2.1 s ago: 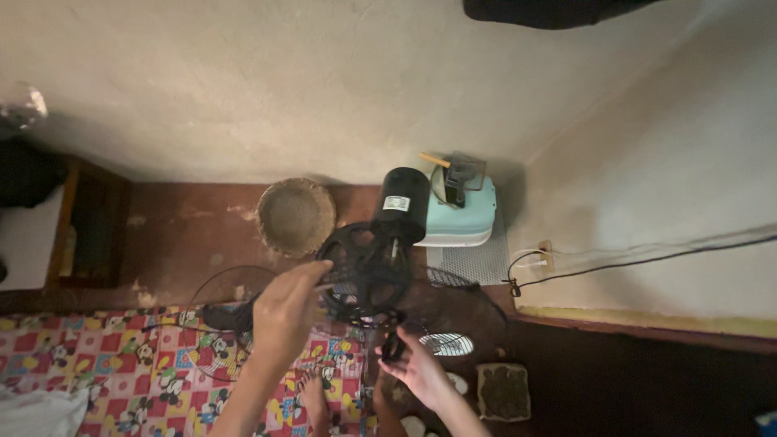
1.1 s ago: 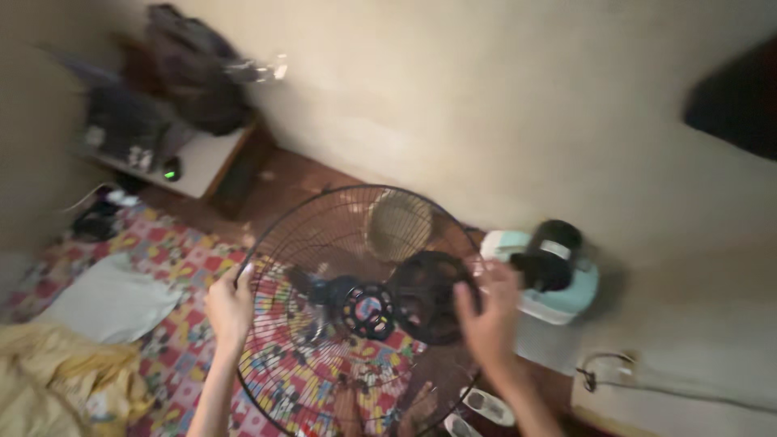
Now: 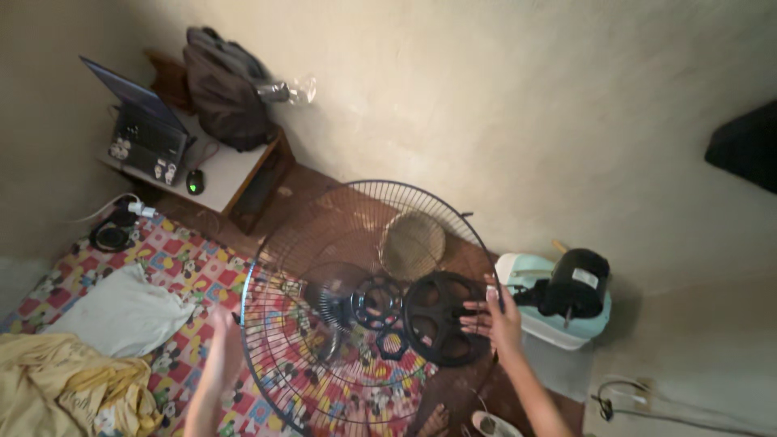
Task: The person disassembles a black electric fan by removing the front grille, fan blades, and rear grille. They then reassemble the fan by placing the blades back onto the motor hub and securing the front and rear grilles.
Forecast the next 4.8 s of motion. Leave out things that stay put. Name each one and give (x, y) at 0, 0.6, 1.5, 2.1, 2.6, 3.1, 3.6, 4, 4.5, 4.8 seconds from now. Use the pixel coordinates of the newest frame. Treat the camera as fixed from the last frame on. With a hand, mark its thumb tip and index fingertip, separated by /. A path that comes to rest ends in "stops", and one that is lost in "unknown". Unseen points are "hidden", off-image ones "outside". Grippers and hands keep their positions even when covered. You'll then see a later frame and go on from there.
black wire rear fan grille: (375, 303) (346, 305) (341, 318) (363, 328) stops
left hand: (222, 310)/(246, 300) (273, 326)/(265, 315) (303, 333)/(282, 320) (329, 296)/(322, 272) (438, 296)/(420, 255) (515, 281)/(509, 256) (500, 268)/(526, 241) (495, 271)/(516, 236) (437, 280)/(456, 247) (392, 266)/(408, 240)
right hand: (491, 291)/(487, 278) (419, 301)/(418, 294) (388, 320)/(395, 303) (398, 288)/(402, 263) (498, 303)/(491, 260) (543, 288)/(530, 285) (626, 315)/(604, 266) (621, 314)/(597, 267) (534, 297)/(512, 257) (460, 280)/(441, 247)

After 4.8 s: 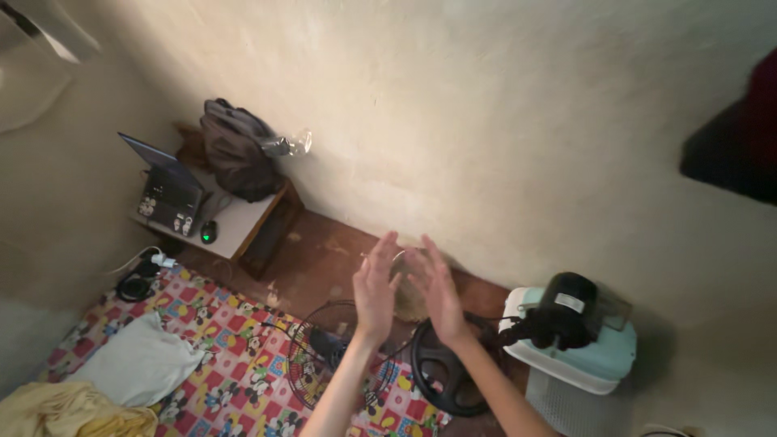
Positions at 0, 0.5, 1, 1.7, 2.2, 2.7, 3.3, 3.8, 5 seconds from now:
black wire rear fan grille: (342, 358) (342, 358) (334, 360) (324, 354) (330, 345) (476, 308) (595, 376) (554, 376) (571, 354)
black plastic lock nut: hidden hidden hidden (344, 363) (387, 363) (554, 403) outside outside outside
left hand: (370, 257)/(389, 233) (335, 284)/(346, 281) (297, 384)/(275, 393) (275, 383)/(272, 384) (257, 353)/(252, 350) (339, 280)/(339, 272) (473, 312)/(471, 301) (453, 314)/(454, 314) (507, 288)/(506, 282)
right hand: (444, 268)/(425, 239) (359, 298)/(357, 296) (346, 397)/(330, 376) (347, 372)/(339, 359) (380, 369)/(385, 355) (539, 386)/(561, 388) outside outside outside

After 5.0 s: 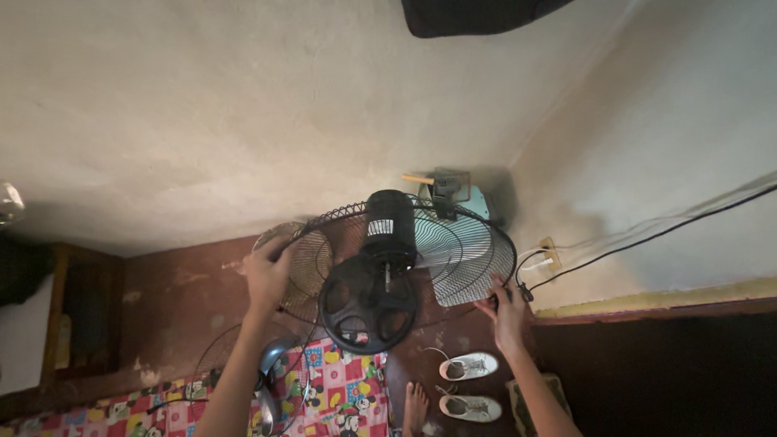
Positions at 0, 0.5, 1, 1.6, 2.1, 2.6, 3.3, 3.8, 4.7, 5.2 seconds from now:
black plastic lock nut: (493, 301) (490, 303) (497, 301) (418, 306) (391, 298) (391, 331) (385, 317) (389, 286) (391, 271) (391, 272)
left hand: (293, 242)/(292, 236) (287, 240)/(285, 231) (283, 243)/(282, 233) (281, 254)/(282, 237) (282, 253)/(285, 239) (284, 257)/(285, 240) (283, 259)/(284, 241) (285, 254)/(283, 241) (284, 260)/(283, 246) (286, 261)/(285, 247)
right hand: (495, 283)/(492, 275) (493, 284)/(489, 278) (500, 279)/(496, 272) (400, 315)/(421, 290) (378, 309)/(399, 277) (377, 340)/(399, 311) (373, 328)/(387, 304) (374, 289)/(400, 269) (376, 275)/(404, 269) (410, 272)/(396, 284)

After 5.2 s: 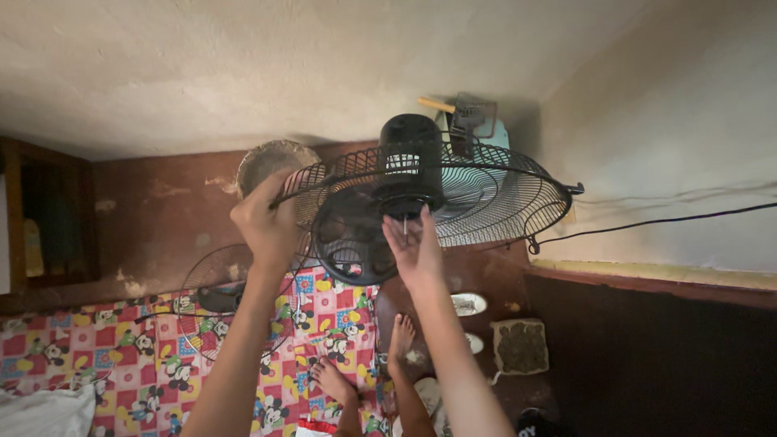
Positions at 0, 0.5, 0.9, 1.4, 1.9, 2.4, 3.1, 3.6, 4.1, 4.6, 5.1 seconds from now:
black plastic lock nut: (406, 209) (406, 208) (406, 208) (406, 208) (401, 209) (401, 214) (399, 207) (401, 209) (399, 211) (413, 237) (410, 250)
left hand: (289, 189)/(288, 170) (292, 188)/(292, 170) (294, 185)/(292, 171) (290, 185)/(289, 170) (270, 191)/(272, 172) (263, 192)/(266, 175) (275, 175)/(275, 157) (271, 174)/(272, 159) (267, 171)/(264, 159) (279, 175)/(281, 156) (282, 178)/(282, 159)
right hand: (428, 210)/(409, 222) (411, 210)/(422, 216) (433, 223)/(431, 212) (418, 223)/(423, 218) (415, 214)/(403, 216) (418, 223)/(403, 220) (419, 210)/(392, 216) (420, 213)/(393, 218) (420, 215)/(395, 220) (435, 233)/(417, 232) (416, 252)/(421, 235)

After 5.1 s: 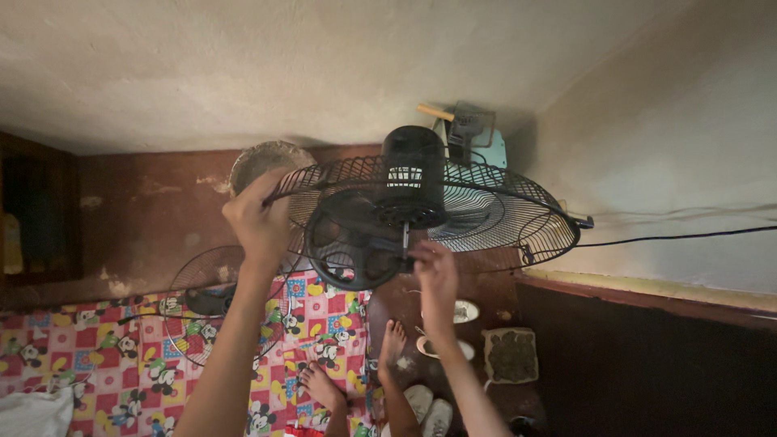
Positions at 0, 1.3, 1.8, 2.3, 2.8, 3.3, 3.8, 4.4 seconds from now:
black plastic lock nut: (409, 262) (479, 269) (474, 270) (397, 266) (414, 279) (445, 289) (456, 278) (398, 271)
left hand: (282, 188)/(283, 168) (303, 179)/(288, 164) (289, 174)/(275, 162) (285, 181)/(279, 167) (283, 180)/(281, 162) (299, 163)/(283, 145) (300, 174)/(293, 158) (301, 174)/(290, 161)
right hand: (415, 265)/(421, 246) (498, 260)/(485, 265) (493, 265)/(484, 261) (416, 256)/(412, 253) (434, 271)/(428, 269) (459, 282)/(459, 278) (473, 272)/(465, 272) (423, 271)/(408, 266)

